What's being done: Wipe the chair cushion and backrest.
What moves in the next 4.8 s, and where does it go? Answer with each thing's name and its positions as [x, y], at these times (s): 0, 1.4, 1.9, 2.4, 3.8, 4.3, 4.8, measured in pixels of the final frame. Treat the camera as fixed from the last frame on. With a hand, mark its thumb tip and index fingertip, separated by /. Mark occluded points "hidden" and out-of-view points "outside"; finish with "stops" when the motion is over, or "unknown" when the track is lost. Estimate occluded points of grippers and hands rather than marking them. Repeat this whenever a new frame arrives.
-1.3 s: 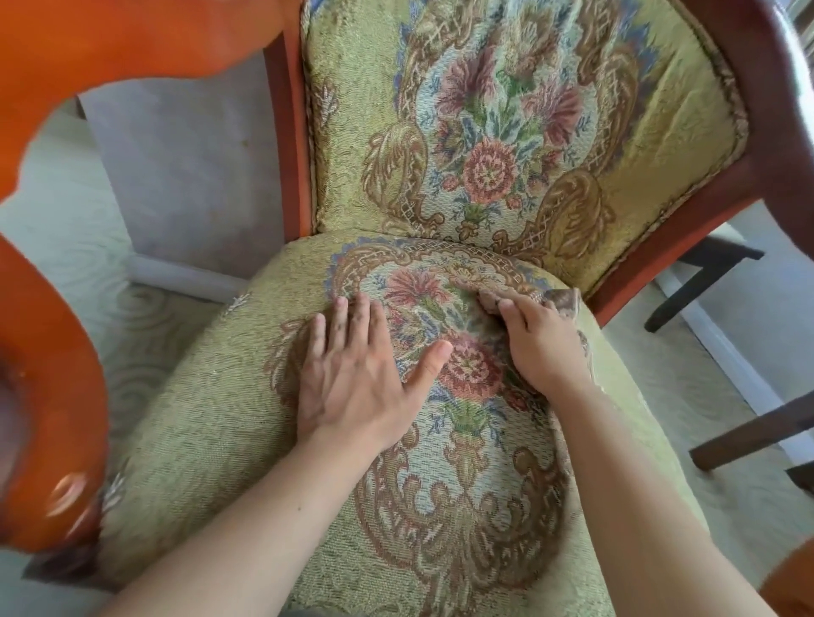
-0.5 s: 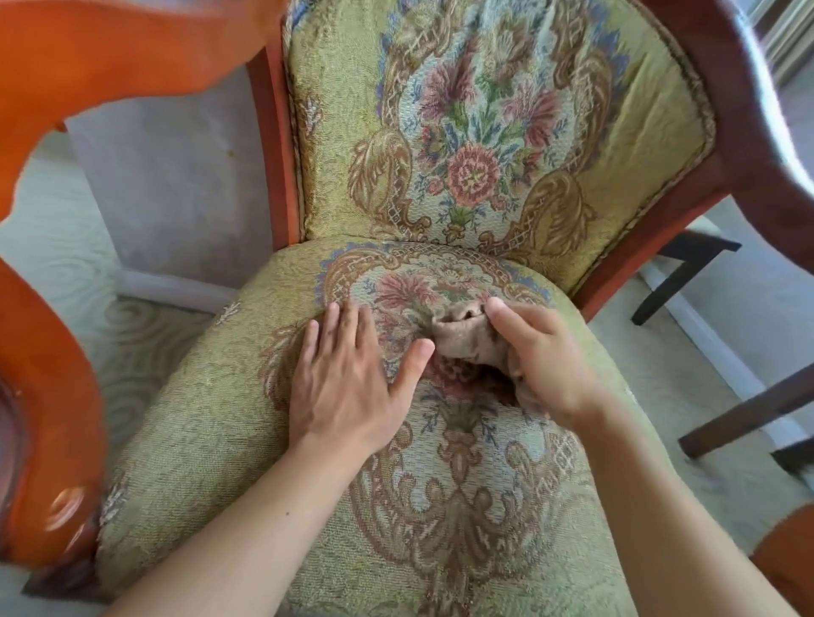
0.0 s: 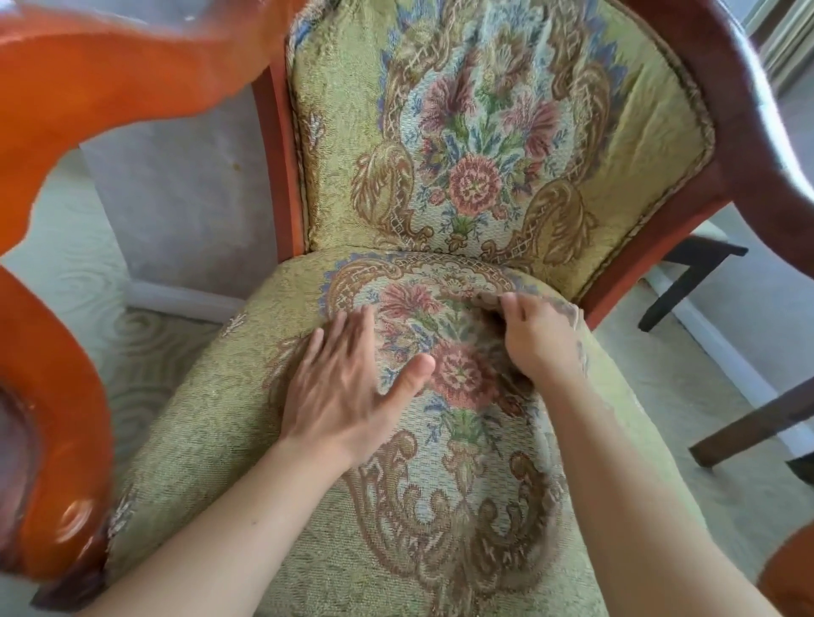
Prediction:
brown cleaning cloth: [534, 318] [517, 271] [565, 157] [623, 19] outside outside outside
left hand: [413, 363]/[362, 293] [438, 286]/[380, 222] unknown
right hand: [512, 290]/[500, 311] [531, 219]/[523, 253] unknown

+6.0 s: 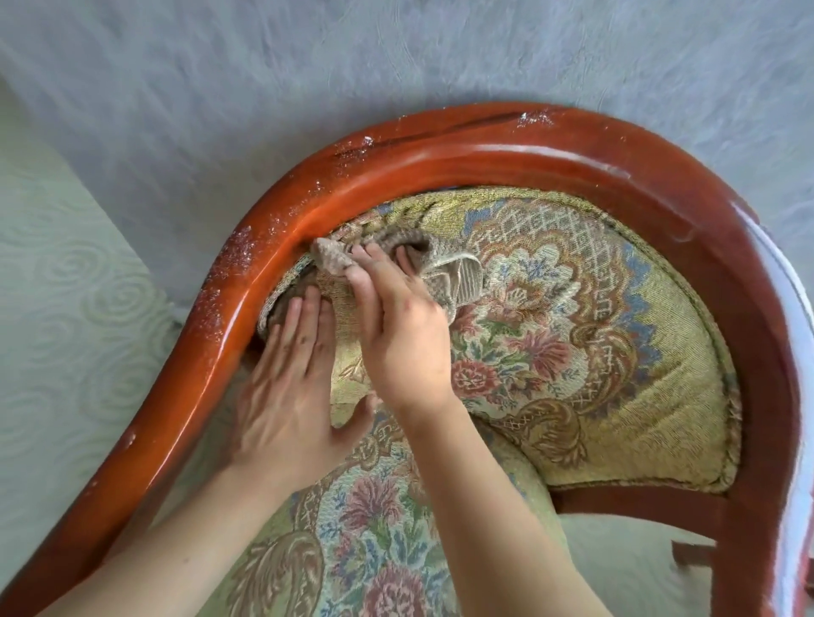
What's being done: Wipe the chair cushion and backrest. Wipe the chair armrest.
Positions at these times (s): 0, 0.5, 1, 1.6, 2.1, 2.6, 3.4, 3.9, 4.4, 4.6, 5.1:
brown cleaning cloth: [420, 265] [571, 305] [735, 348] [625, 276] [809, 432] [667, 315] [564, 241] [740, 245] outside outside [775, 257]
left hand: [374, 397]/[321, 303] [477, 356]/[422, 260] [568, 328]/[532, 227] [523, 325]/[519, 238] [599, 338]/[561, 230] [534, 310]/[530, 217] [431, 324]/[424, 231] [454, 281]/[435, 204] [552, 209]/[519, 77] [545, 219]/[515, 79] [537, 225]/[511, 87]

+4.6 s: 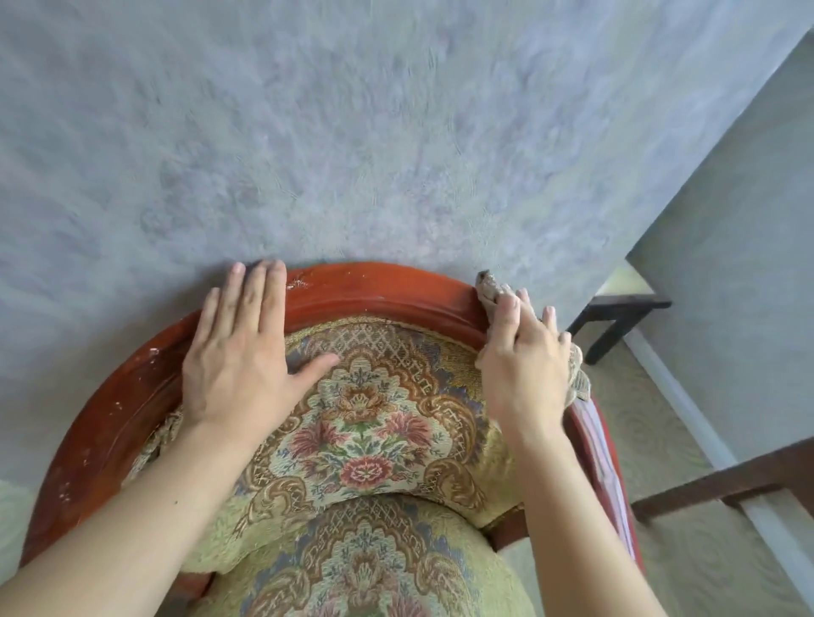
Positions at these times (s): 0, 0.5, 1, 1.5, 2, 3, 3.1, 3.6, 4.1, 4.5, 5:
brown cleaning cloth: [534, 337] [496, 327] [372, 295] [437, 303] [405, 297] [445, 312] [399, 296] [435, 303] [344, 298] [334, 305] [310, 316]
left hand: [338, 348]/[265, 260] [335, 353]/[266, 265] [295, 369]/[212, 265] [311, 382]/[210, 268] [312, 383]/[215, 268] [325, 368]/[216, 266] [322, 372]/[219, 269] [324, 372]/[216, 270] [267, 346]/[215, 267] [124, 489]/outside outside
right hand: [515, 299]/[501, 290] [429, 301]/[453, 257] [294, 311]/[289, 257] [399, 328]/[396, 274] [337, 315]/[341, 258] [379, 314]/[390, 260] [323, 307]/[324, 251] [379, 310]/[396, 258] [275, 328]/[252, 274] [256, 309]/[250, 271] [236, 297]/[235, 273]

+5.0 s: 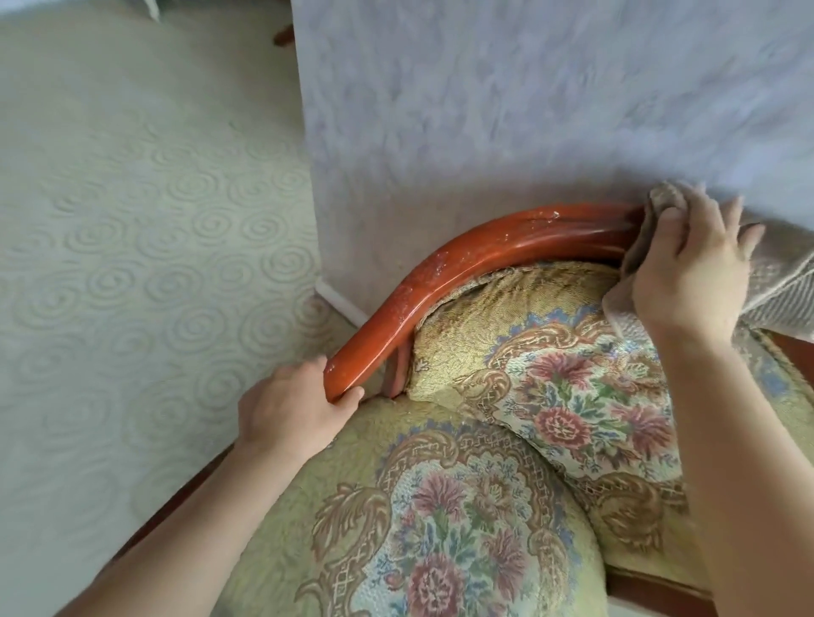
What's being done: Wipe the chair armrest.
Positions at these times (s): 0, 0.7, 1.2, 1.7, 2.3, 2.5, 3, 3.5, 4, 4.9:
brown cleaning cloth: [725, 267] [466, 268] [519, 243] [513, 246] [397, 323] [455, 267] [363, 343] [281, 424] [402, 308] [417, 292]
left hand: [365, 382]/[330, 376] [361, 377]/[322, 355] [359, 377]/[313, 345] [360, 382]/[318, 365] [304, 460]/[232, 410] [275, 482]/[208, 417] [256, 530]/[188, 482] [241, 524]/[190, 479] [245, 501]/[197, 473] [238, 535]/[115, 440]
right hand: [683, 210]/[674, 191] [384, 296]/[377, 276] [434, 255]/[462, 233] [426, 246]/[435, 245] [335, 337]/[360, 330] [393, 271]/[415, 264] [305, 363]/[305, 363] [196, 475]/[218, 435] [345, 321]/[366, 322] [350, 304]/[382, 312]

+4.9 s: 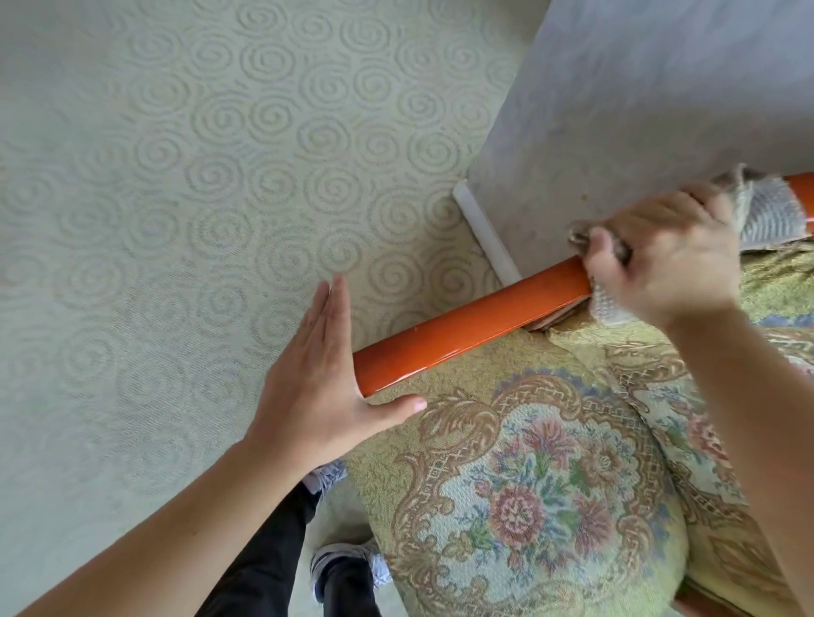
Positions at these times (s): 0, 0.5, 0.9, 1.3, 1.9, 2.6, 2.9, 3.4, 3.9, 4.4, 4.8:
brown cleaning cloth: [700, 232] [463, 328] [446, 329] [592, 278] outside outside outside outside outside outside outside
left hand: [429, 403]/[338, 269] [350, 447]/[278, 295] [361, 439]/[295, 301] [514, 403]/[445, 264] [752, 371]/[713, 244] outside outside outside outside outside outside
right hand: [604, 216]/[618, 240] [359, 329]/[361, 342] [330, 364]/[349, 341] [536, 269]/[537, 255] outside outside outside outside outside outside outside

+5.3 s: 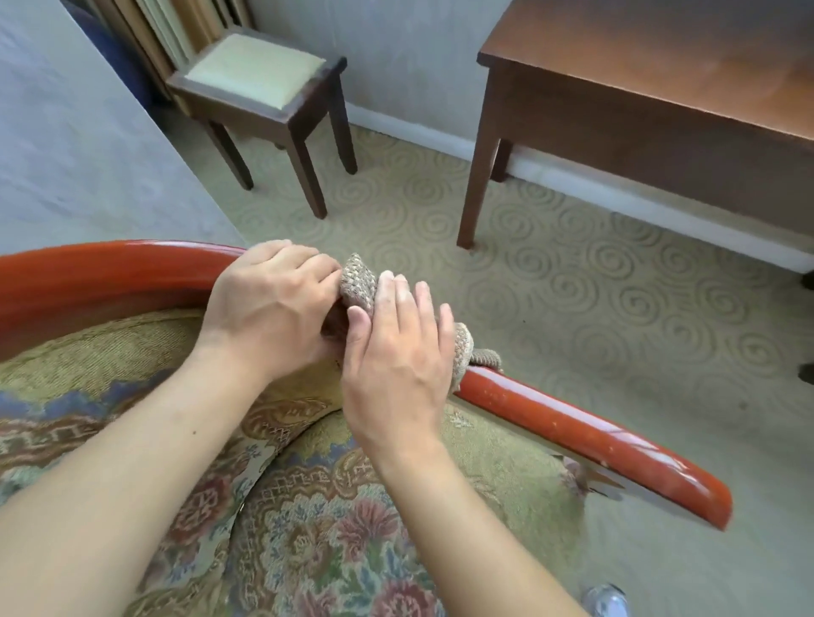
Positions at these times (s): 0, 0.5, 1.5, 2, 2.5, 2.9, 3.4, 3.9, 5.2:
brown cleaning cloth: [407, 324] [444, 347] [399, 319] [647, 358] [690, 459] [595, 418] [684, 457] [455, 354] [678, 457]
left hand: [336, 299]/[322, 287] [381, 326]/[329, 282] [354, 298]/[318, 295] [472, 450]/[447, 351] [554, 461]/[505, 375] [509, 387]/[480, 393] [520, 438]/[488, 334] [409, 357]/[352, 299] [408, 336]/[353, 309]
right hand: [362, 308]/[391, 281] [404, 330]/[428, 309] [370, 308]/[395, 293] [735, 323]/[679, 349] [688, 445]/[665, 422] [521, 376]/[532, 356] [636, 419]/[624, 404] [417, 313]/[419, 331] [639, 410]/[619, 421]

